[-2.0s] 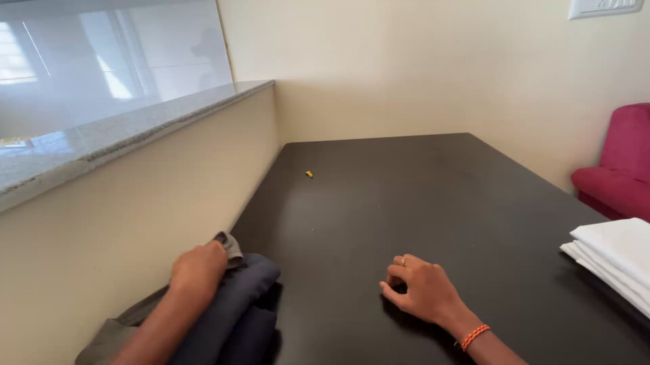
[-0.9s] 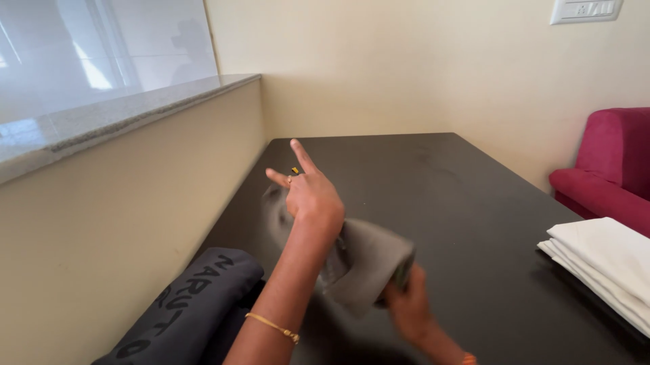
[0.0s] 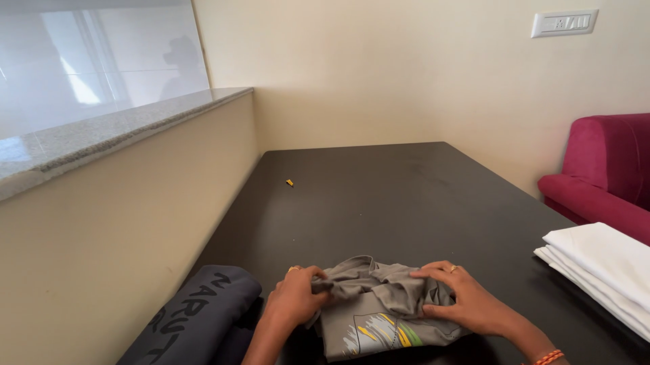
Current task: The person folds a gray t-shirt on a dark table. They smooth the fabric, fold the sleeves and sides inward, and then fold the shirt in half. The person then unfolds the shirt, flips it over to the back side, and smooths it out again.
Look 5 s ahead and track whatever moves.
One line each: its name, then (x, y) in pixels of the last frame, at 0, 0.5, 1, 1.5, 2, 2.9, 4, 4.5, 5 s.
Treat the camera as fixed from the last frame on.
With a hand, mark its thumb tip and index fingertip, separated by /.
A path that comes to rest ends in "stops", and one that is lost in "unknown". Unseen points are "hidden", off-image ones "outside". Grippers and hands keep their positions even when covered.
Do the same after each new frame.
gray printed t-shirt: (384, 307) (382, 321) (394, 309) (373, 304) (377, 310) (381, 313) (388, 326) (386, 307) (383, 311)
left hand: (330, 300)/(321, 276) (331, 305)/(322, 286) (352, 289)/(353, 273) (364, 314)/(366, 301) (363, 289)/(366, 266) outside (321, 305)/(328, 294) (375, 295)/(358, 255) (377, 303)/(366, 291)
right hand: (424, 315)/(412, 275) (415, 322)/(412, 298) (451, 249)/(449, 249) (386, 288)/(376, 278) (382, 301)/(392, 282) (422, 356)/(376, 304) (449, 308)/(429, 302) (410, 285)/(413, 247) (393, 301)/(386, 283)

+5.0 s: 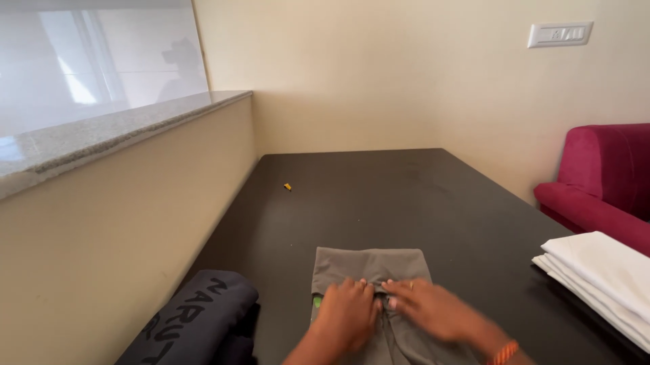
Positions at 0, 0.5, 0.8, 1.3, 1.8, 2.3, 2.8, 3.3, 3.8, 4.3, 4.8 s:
gray printed t-shirt: (384, 314) (382, 310) (384, 310) (381, 311) (382, 297) (379, 293) (378, 275) (369, 265) (373, 269) stops
left hand: (378, 306)/(367, 294) (377, 285)/(373, 259) (330, 262)/(316, 243) (334, 278)/(321, 302) (335, 244)/(316, 232) (374, 289)/(363, 265) (341, 239)/(319, 231) (334, 239)/(311, 230) (331, 225)/(326, 224) (365, 230)/(335, 197) (335, 234)/(322, 235)
right hand: (394, 304)/(387, 286) (392, 283)/(389, 270) (412, 269)/(422, 259) (419, 291)/(439, 298) (434, 250)/(425, 231) (390, 287)/(389, 262) (394, 239)/(406, 237) (387, 232)/(408, 226) (395, 226)/(399, 222) (385, 226)/(394, 197) (391, 237)/(402, 227)

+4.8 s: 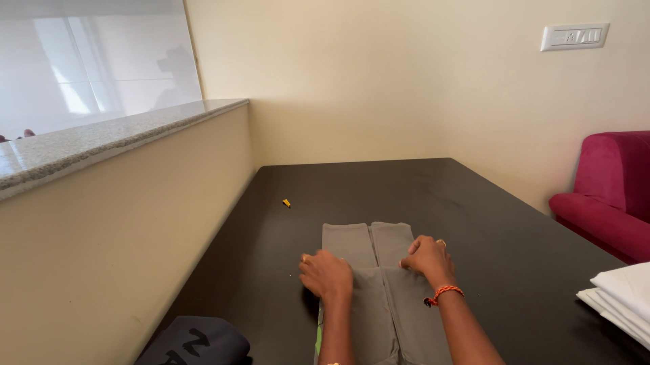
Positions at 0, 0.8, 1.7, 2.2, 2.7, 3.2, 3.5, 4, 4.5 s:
left hand: (338, 262)/(324, 263) (362, 263)/(344, 228) (377, 265)/(360, 250) (375, 295)/(355, 277) (376, 277)/(367, 261) (371, 269)/(363, 252) (370, 266)/(362, 250) (369, 261)/(362, 244) (340, 267)/(333, 249)
right hand: (401, 265)/(414, 254) (389, 256)/(405, 226) (387, 265)/(392, 247) (391, 291)/(396, 270) (382, 276)/(385, 258) (378, 267)/(381, 249) (377, 263)/(379, 247) (378, 258)/(379, 242) (402, 265)/(405, 247)

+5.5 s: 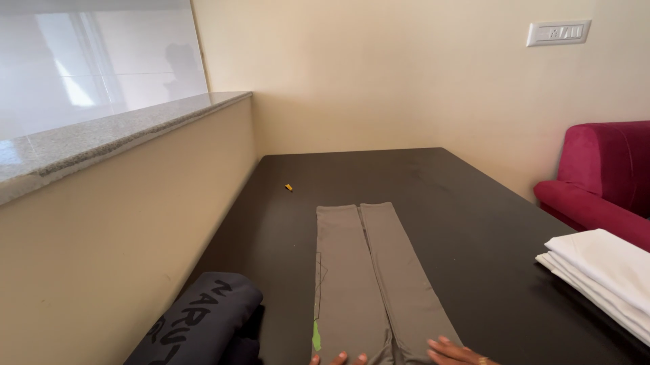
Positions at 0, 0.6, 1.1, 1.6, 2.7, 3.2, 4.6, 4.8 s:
gray printed t-shirt: (376, 286) (376, 290) (400, 312) (379, 268) (380, 265) (379, 271) (376, 279) (376, 279)
left hand: (358, 360)/(363, 336) outside/(355, 362) (364, 300)/(368, 295) (338, 276)/(335, 281) (328, 289)/(329, 283) (355, 312)/(349, 280) (334, 340)/(312, 336) (337, 299)/(310, 290)

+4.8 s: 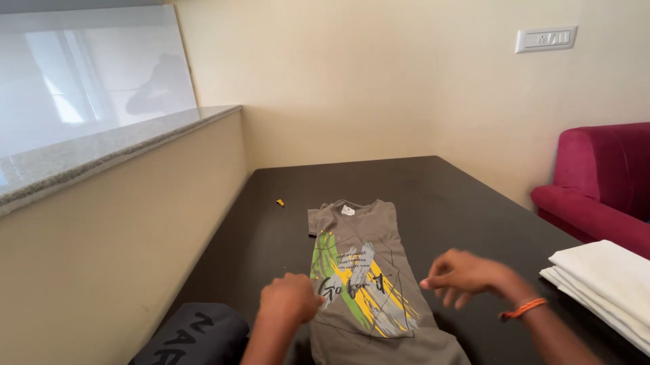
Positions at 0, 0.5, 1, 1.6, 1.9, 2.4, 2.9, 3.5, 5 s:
gray printed t-shirt: (366, 284) (371, 282) (368, 279) (369, 279) (370, 280) (389, 303) (382, 309) (376, 290) (354, 288)
left hand: (328, 306)/(301, 298) (357, 359)/(330, 349) (316, 332)/(333, 337) outside/(372, 351) outside/(365, 354) outside (282, 265)/(283, 261) (328, 239)/(316, 245) (283, 238)/(262, 211)
right hand: (425, 287)/(436, 293) (459, 355)/(435, 326) (458, 347)/(445, 342) (411, 358)/(408, 333) (439, 340)/(431, 331) (584, 325)/(581, 328) (466, 262)/(466, 260) (407, 229)/(411, 241) (431, 224)/(437, 206)

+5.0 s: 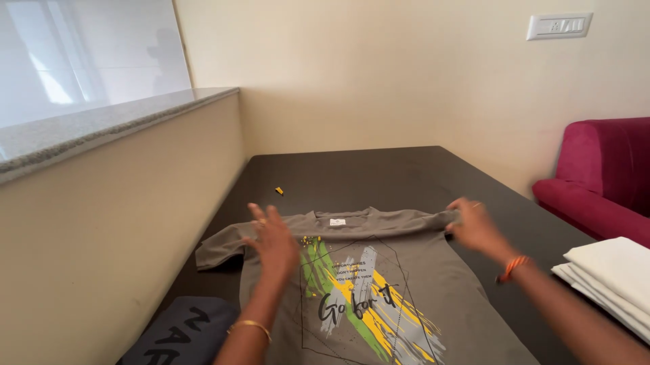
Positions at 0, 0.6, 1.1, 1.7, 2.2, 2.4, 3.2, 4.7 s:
gray printed t-shirt: (361, 294) (371, 301) (393, 317) (388, 300) (386, 301) (385, 305) (381, 296) (392, 327)
left hand: (284, 238)/(262, 208) (357, 258)/(331, 232) (340, 274)/(311, 254) (374, 265)/(357, 241) (358, 259)/(345, 236) (357, 276)/(350, 249) (369, 309)/(360, 280) outside
right hand: (446, 227)/(452, 207) (436, 324)/(432, 289) (464, 348)/(458, 306) (410, 248)/(417, 233) (411, 250)/(418, 234) (403, 279)/(404, 257) (398, 318)/(397, 286) outside

